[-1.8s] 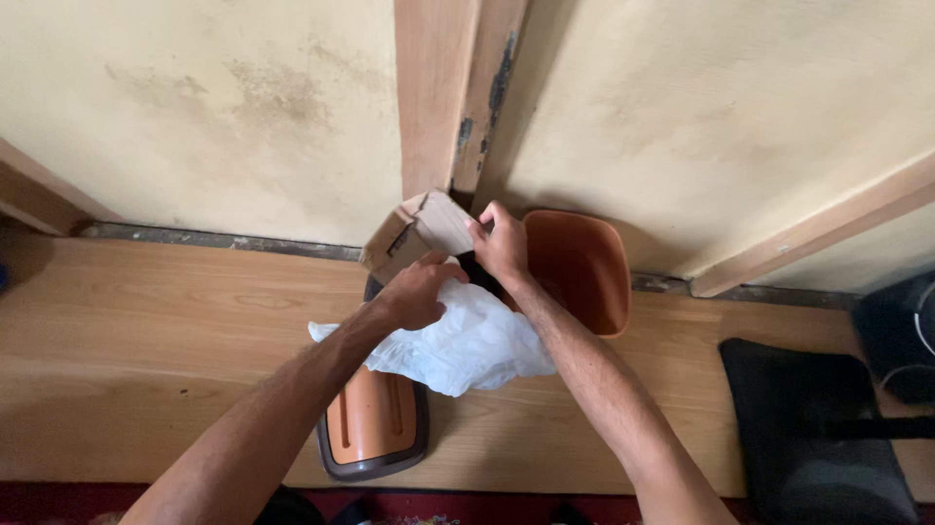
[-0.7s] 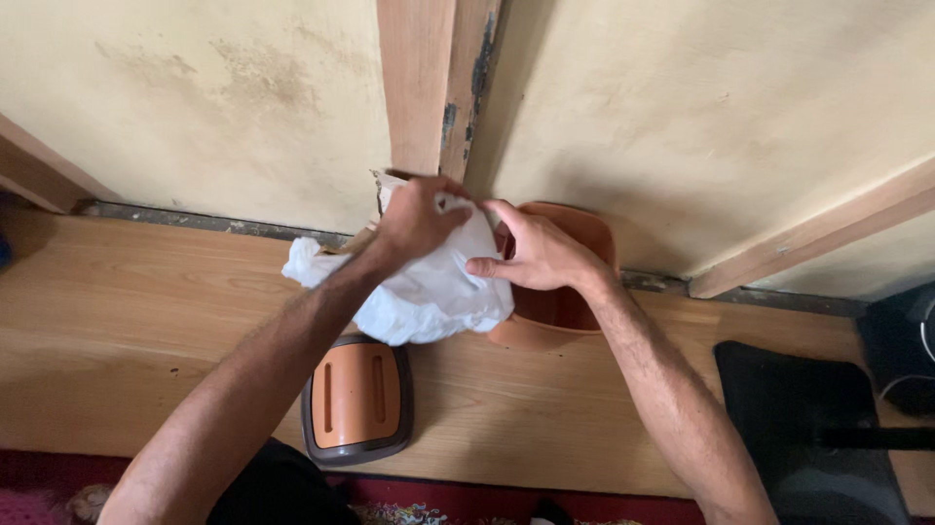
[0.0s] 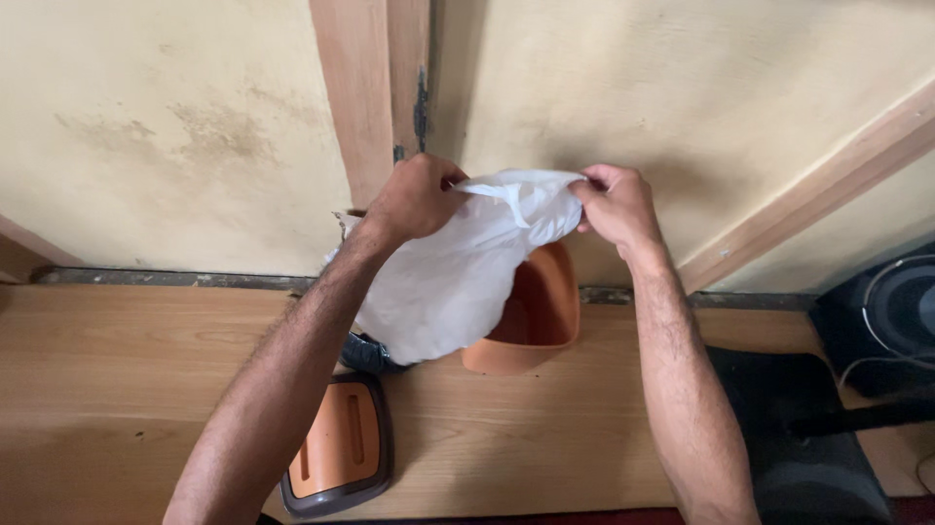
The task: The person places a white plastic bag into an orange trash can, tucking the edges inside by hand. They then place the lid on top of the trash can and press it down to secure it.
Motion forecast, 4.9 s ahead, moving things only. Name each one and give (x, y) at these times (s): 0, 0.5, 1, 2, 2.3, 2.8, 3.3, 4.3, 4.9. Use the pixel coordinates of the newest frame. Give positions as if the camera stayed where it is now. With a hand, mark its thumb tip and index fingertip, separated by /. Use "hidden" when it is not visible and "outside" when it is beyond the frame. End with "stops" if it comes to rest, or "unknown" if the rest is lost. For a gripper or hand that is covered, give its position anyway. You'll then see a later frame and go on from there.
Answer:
white plastic bag: (456, 262) (506, 250) (523, 263) (518, 297) (525, 308) (517, 313) (520, 308) (522, 299) (528, 313)
left hand: (464, 197)/(461, 183) (477, 195)/(472, 187) (482, 235)/(469, 228) (474, 313)/(447, 253) (490, 328)/(473, 247) (464, 345)/(454, 273) (468, 346)/(460, 261) (495, 257)/(497, 228) (474, 252)/(476, 240)
right hand: (573, 180)/(569, 181) (531, 186)/(587, 155) (572, 233)/(581, 212) (588, 301)/(588, 302) (579, 330)/(575, 286) (576, 357)/(573, 277) (576, 333)/(575, 269) (577, 260)/(573, 246) (570, 260)/(566, 247)

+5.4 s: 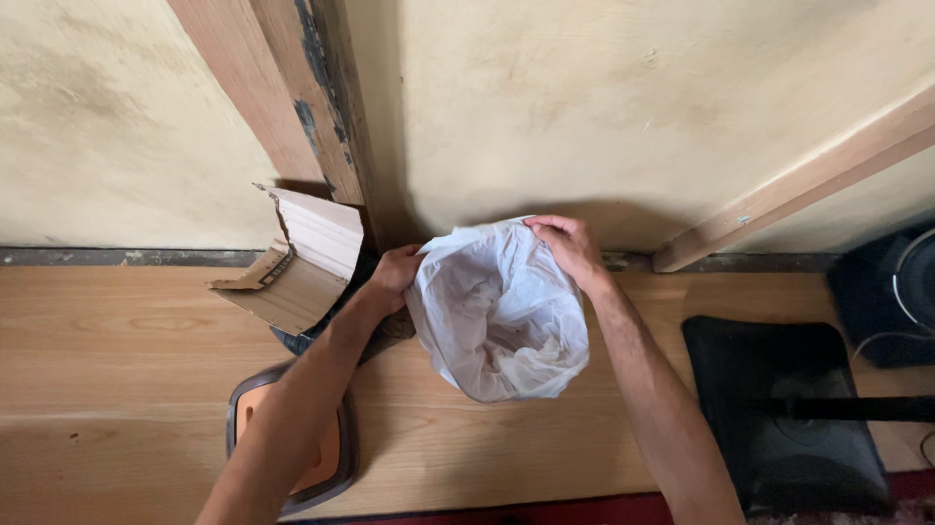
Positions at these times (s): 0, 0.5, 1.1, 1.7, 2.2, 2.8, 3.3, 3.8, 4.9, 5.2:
white plastic bag: (500, 311) (500, 317) (504, 311) (493, 301) (501, 301) (511, 301) (525, 301) (522, 304) (501, 304) (500, 297)
left hand: (433, 254)/(439, 253) (416, 266)/(397, 251) (487, 365)/(509, 312) (526, 360)/(529, 341) (559, 392)/(564, 381) (571, 358)/(554, 337) (539, 356)/(531, 336) (521, 331)/(521, 333) (505, 348)/(503, 348) (521, 334)/(516, 336)
right hand: (536, 229)/(528, 223) (537, 234)/(526, 226) (551, 251)/(541, 259) (583, 305)/(576, 308) (592, 346)/(587, 354) (609, 355)/(609, 355) (614, 346)/(614, 345) (619, 339)/(609, 338) (586, 341)/(577, 347) (598, 313)/(584, 307)

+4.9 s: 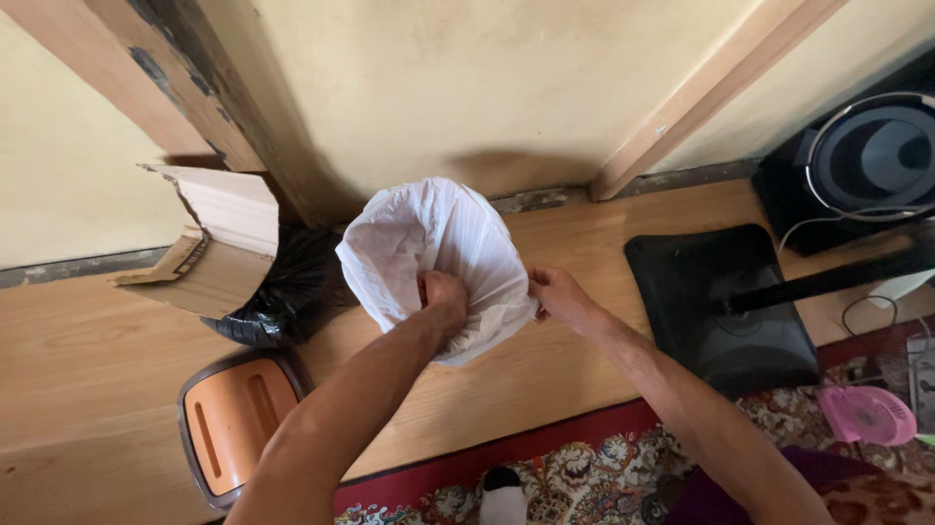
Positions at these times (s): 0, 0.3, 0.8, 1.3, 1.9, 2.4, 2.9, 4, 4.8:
white plastic bag: (435, 260) (434, 253) (443, 276) (441, 274) (438, 279) (433, 278) (430, 276) (427, 270) (425, 267)
orange trash can: (435, 270) (435, 270) (442, 275) (442, 275) (436, 277) (430, 276) (423, 273) (401, 291) (393, 294)
left hand: (448, 304)/(447, 304) (460, 286)/(457, 290) (430, 236)/(426, 229) (413, 245)/(413, 248) (408, 190)/(404, 181) (405, 175)/(392, 181) (362, 170)/(354, 174) (314, 272)/(316, 267) (333, 270)/(328, 252)
right hand: (521, 281)/(515, 289) (525, 250)/(512, 247) (493, 211)/(490, 215) (500, 225)/(491, 233) (451, 192)/(457, 180) (456, 181)/(457, 184) (456, 184)/(465, 166) (381, 285)/(362, 282) (388, 316)/(389, 308)

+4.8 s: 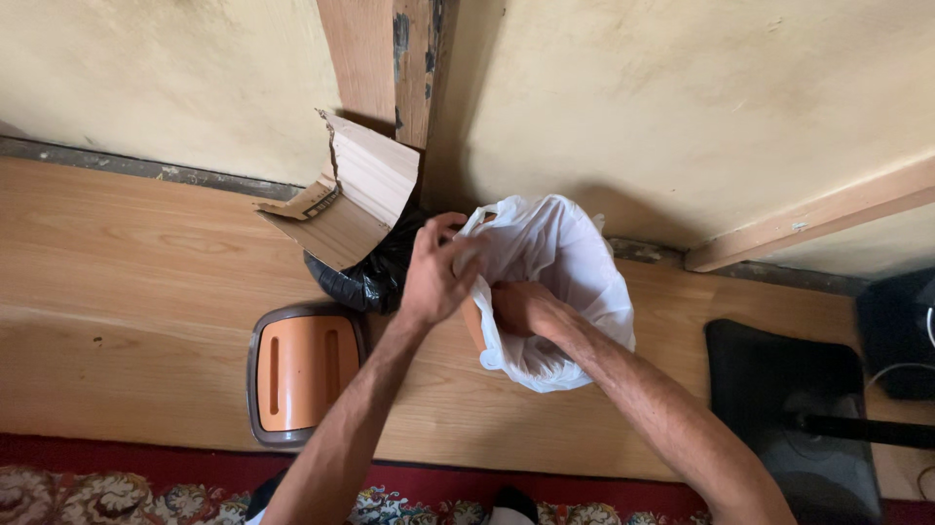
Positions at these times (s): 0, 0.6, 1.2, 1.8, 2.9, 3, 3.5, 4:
white plastic bag: (552, 280) (547, 282) (543, 284) (534, 305) (538, 264) (539, 265) (540, 284) (538, 271)
left hand: (479, 259)/(481, 241) (478, 227)/(466, 237) (452, 220)/(443, 218) (494, 238)/(496, 211) (481, 316)/(478, 322) (481, 318)/(478, 324) (479, 322)/(473, 309) (499, 322)/(493, 311)
right hand: (491, 314)/(491, 307) (493, 316)/(491, 310) (492, 321)/(486, 315) (524, 257)/(523, 232) (512, 328)/(499, 316) (508, 324)/(497, 315) (501, 351)/(478, 322) (509, 326)/(499, 313)

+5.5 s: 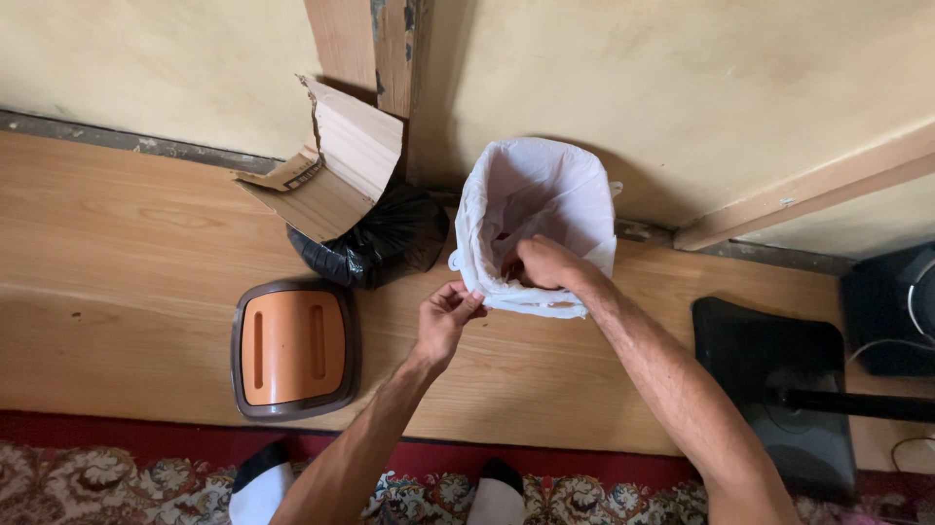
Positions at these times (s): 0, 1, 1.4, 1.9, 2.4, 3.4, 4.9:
left hand: (479, 292)/(481, 289) (470, 230)/(457, 225) (454, 232)/(459, 235) (471, 239)/(466, 242) (514, 305)/(506, 316) (513, 313)/(499, 315) (584, 281)/(581, 273)
right hand: (524, 277)/(504, 269) (496, 259)/(492, 246) (505, 262)/(497, 260) (502, 270)/(486, 265) (521, 276)/(525, 274) (519, 285)/(505, 270) (606, 267)/(598, 275)

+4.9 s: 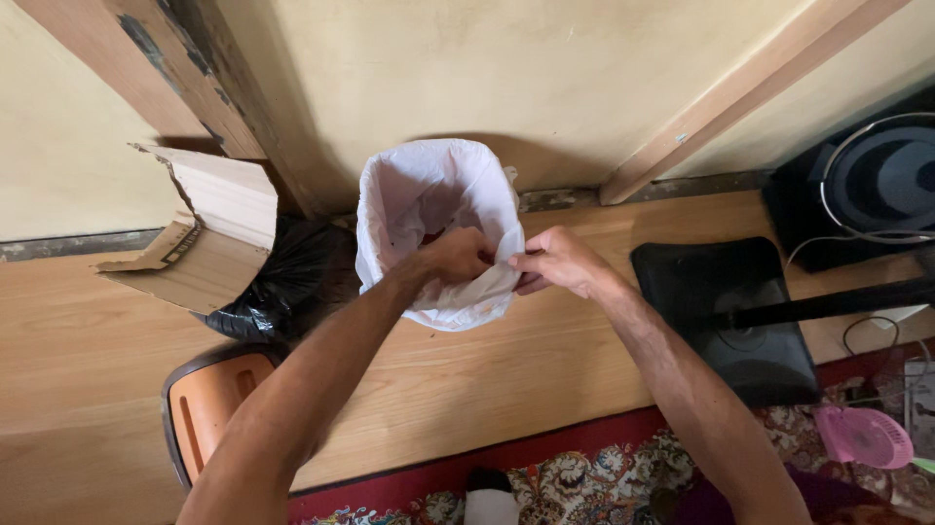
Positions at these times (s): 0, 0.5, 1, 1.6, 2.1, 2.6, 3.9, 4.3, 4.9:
white plastic bag: (438, 222) (438, 220) (449, 232) (448, 252) (458, 261) (457, 251) (449, 260) (462, 249) (461, 258)
orange trash can: (440, 235) (440, 235) (448, 239) (451, 266) (459, 271) (460, 272) (454, 268) (464, 269) (462, 269)
left hand: (497, 275)/(496, 267) (484, 266)/(480, 258) (445, 270)/(442, 265) (441, 378)/(424, 329) (439, 377)/(421, 344) (434, 379)/(421, 349) (469, 352)/(425, 354) (475, 356)/(421, 350) (468, 384)/(424, 354)
right hand: (510, 258)/(508, 267) (510, 259)/(508, 267) (519, 261)/(518, 263) (462, 292)/(460, 290) (430, 327)/(428, 325) (435, 289)/(432, 286) (438, 271)/(434, 266) (431, 275)/(426, 270) (429, 285)/(424, 280)

